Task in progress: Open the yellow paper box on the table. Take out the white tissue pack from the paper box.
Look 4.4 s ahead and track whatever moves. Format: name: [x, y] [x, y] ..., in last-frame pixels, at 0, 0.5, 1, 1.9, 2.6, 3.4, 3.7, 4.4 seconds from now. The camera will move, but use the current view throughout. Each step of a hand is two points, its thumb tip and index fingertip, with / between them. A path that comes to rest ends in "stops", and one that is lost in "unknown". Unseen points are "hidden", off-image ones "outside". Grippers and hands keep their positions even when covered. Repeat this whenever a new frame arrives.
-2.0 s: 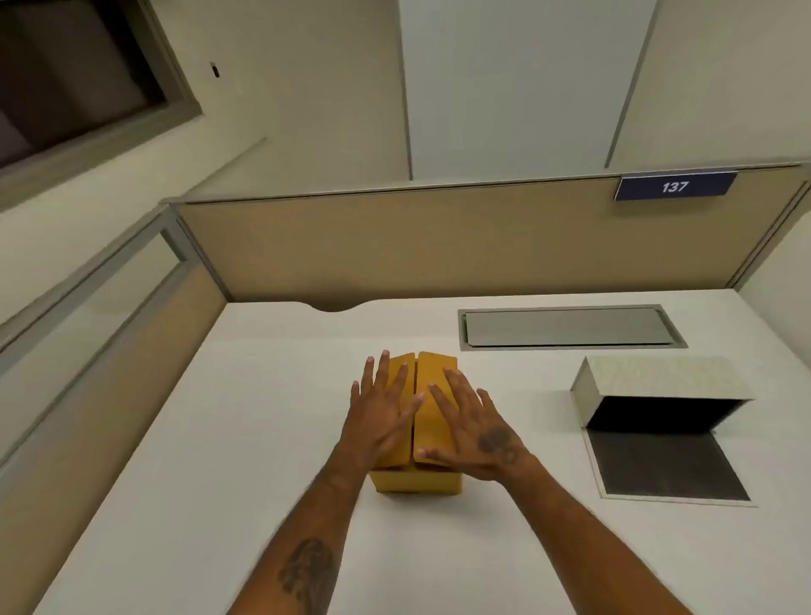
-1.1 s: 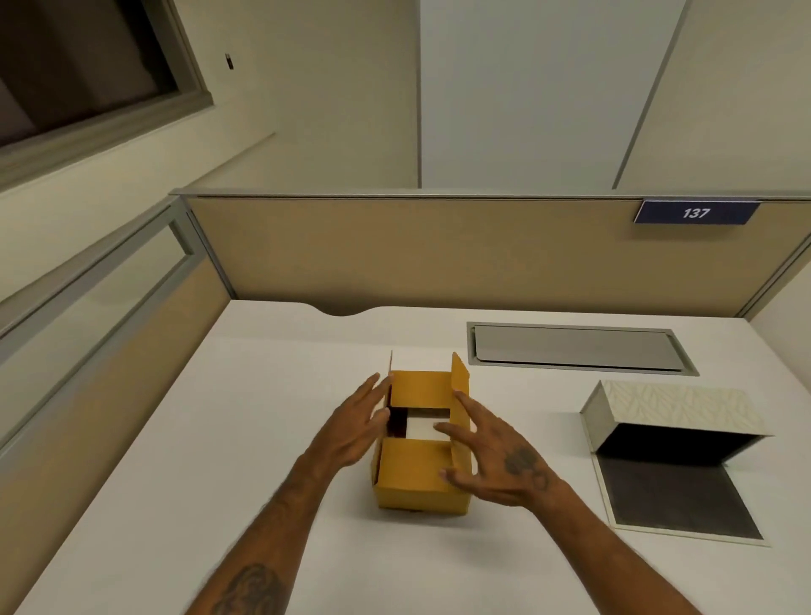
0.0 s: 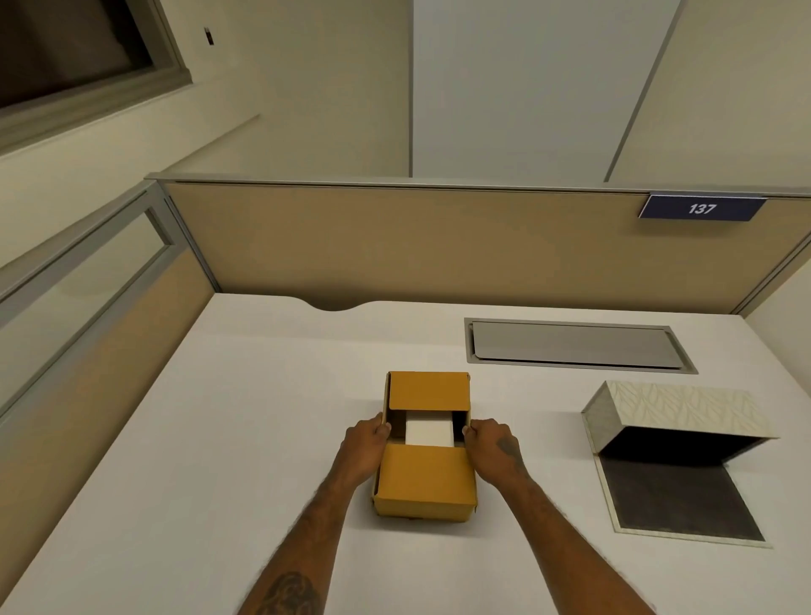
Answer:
left hand: [387, 422]/[393, 442] [406, 439]/[394, 406] [418, 497]/[409, 440] [395, 529]/[398, 516] [399, 429]/[370, 389] [391, 442]/[379, 399] stops
right hand: [469, 425]/[470, 445] [458, 419]/[469, 374] [460, 375]/[471, 357] [450, 379]/[447, 377] [427, 404]/[446, 378] [420, 432]/[441, 436] [415, 433]/[437, 437] [410, 431]/[433, 434]

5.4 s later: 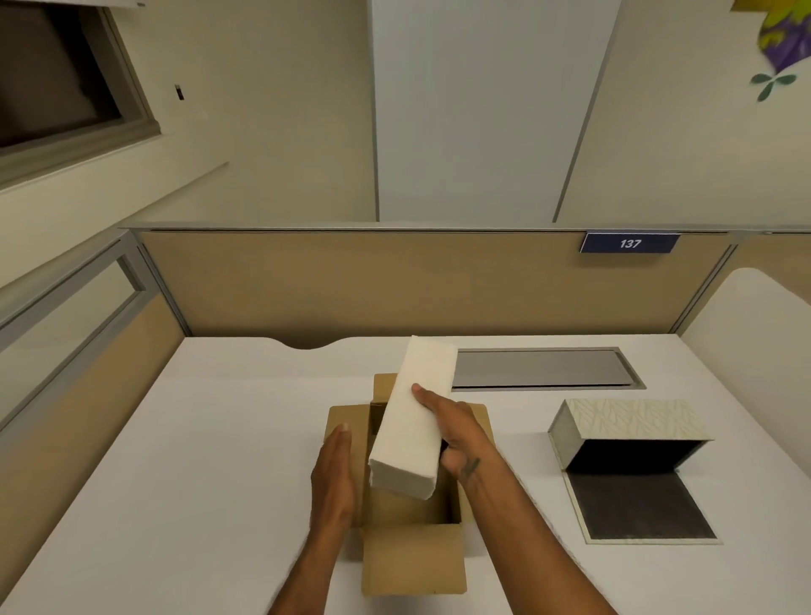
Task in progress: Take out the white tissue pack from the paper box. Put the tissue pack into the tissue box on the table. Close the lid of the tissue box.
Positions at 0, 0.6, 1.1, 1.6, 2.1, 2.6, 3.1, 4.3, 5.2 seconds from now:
yellow cardboard box: [412, 488] [401, 470] stops
white tissue pack: [414, 416] [500, 411] [645, 465] [753, 522] [731, 499] [721, 492] [688, 480] [689, 476] [725, 480]
patterned cream tissue box: [631, 451] [631, 451] [631, 451] [631, 451] [631, 451] [631, 451] [631, 451] [631, 451] [618, 437]
left hand: [346, 430]/[339, 424] [483, 444]/[457, 435] [609, 489]/[570, 471] [654, 492]/[612, 492] [642, 469]/[625, 478] [652, 481]/[628, 468] [624, 472]/[593, 458] [609, 474]/[577, 464] [600, 415]/[571, 391]
right hand: [412, 393]/[417, 397] [491, 385]/[503, 394] [656, 415]/[634, 423] [780, 481]/[758, 468] [768, 498]/[736, 487] [735, 474]/[717, 479] [704, 466]/[680, 474] [702, 467]/[686, 467] [681, 415]/[679, 391]

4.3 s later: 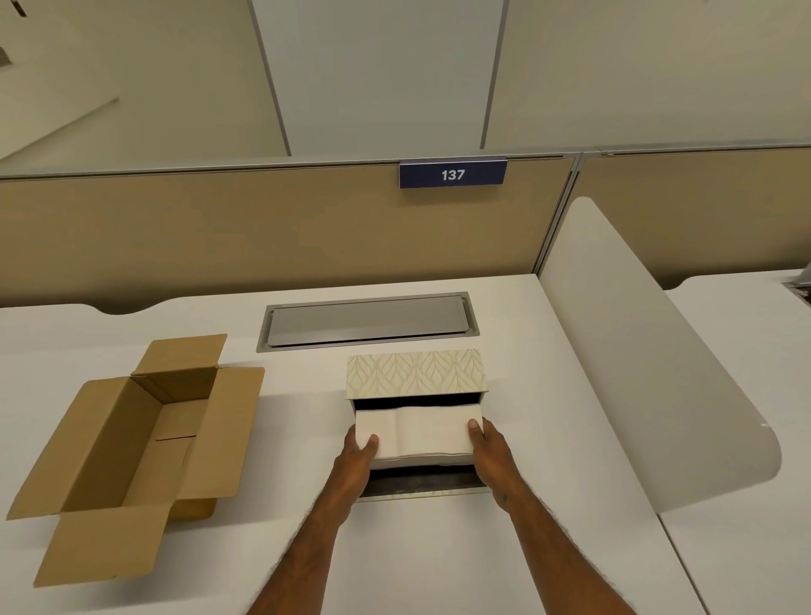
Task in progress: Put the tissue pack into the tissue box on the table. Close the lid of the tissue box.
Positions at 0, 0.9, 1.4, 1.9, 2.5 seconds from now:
patterned cream tissue box: [417, 389] [418, 390] [421, 420] [421, 442] [423, 451]
left hand: [374, 434]/[358, 423] [376, 372]/[361, 347] [376, 420]/[370, 391] [377, 477]/[377, 424] [372, 498]/[381, 447]
right hand: [473, 419]/[474, 418] [461, 367]/[475, 340] [470, 414]/[474, 376] [477, 466]/[475, 426] [480, 489]/[480, 448]

